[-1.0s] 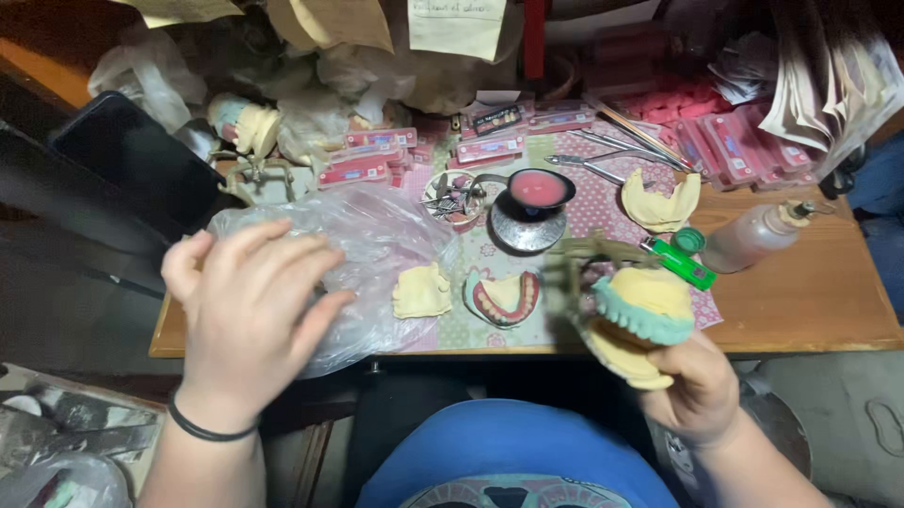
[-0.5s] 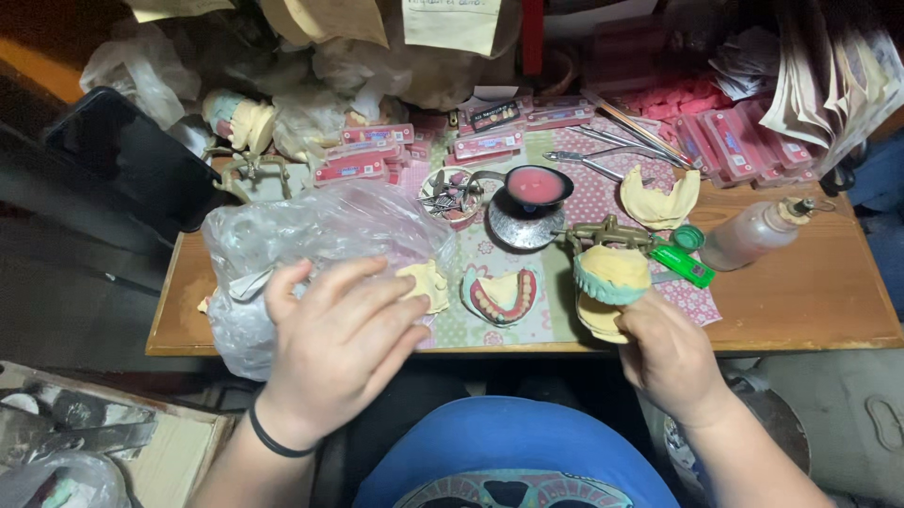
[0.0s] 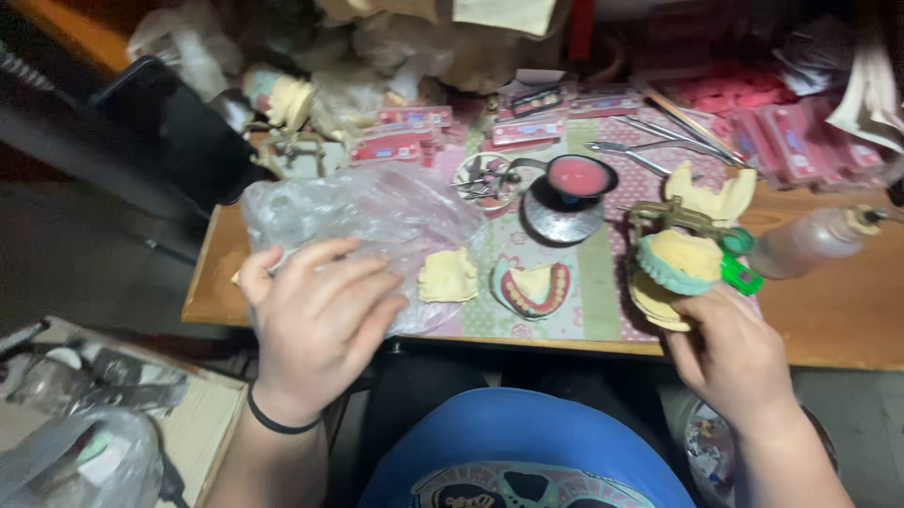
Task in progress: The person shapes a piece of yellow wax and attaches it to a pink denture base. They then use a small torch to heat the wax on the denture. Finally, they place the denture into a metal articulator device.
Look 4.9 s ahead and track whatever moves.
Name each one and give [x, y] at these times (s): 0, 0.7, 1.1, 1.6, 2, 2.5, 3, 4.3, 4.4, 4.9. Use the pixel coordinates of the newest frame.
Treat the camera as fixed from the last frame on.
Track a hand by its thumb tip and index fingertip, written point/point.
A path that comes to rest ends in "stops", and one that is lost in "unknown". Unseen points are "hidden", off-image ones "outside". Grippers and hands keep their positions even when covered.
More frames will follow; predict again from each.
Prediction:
small yellow plaster dental cast: [448, 277] [448, 277] [436, 269] [508, 304] [855, 316] [845, 296] [826, 289] stops
clear plastic bag with contents: [360, 233] [360, 233] [358, 257] [370, 255] [374, 257] [372, 254] [389, 284] [372, 302] [361, 276] [357, 241]
crumpled white paper slip: [300, 276] [300, 276] [300, 276] [391, 276] [391, 279] [408, 270] [511, 284] [331, 342] [331, 310] [318, 260]
left hand: [402, 290]/[397, 284] [416, 347]/[404, 295] [360, 346]/[363, 276] [341, 330]/[366, 299] [364, 324]/[367, 311] [349, 337]/[352, 326] [340, 384]/[364, 350] [309, 325]/[272, 347] [285, 327]/[289, 330] [295, 249]/[303, 238]
right hand: [675, 319]/[678, 312] [437, 295]/[412, 266] [428, 291]/[405, 277] [555, 385]/[536, 346] [860, 345]/[861, 343] [832, 328]/[825, 296] [625, 425]/[589, 392] [398, 319]/[417, 311] [390, 306]/[399, 280] [375, 286]/[366, 262]

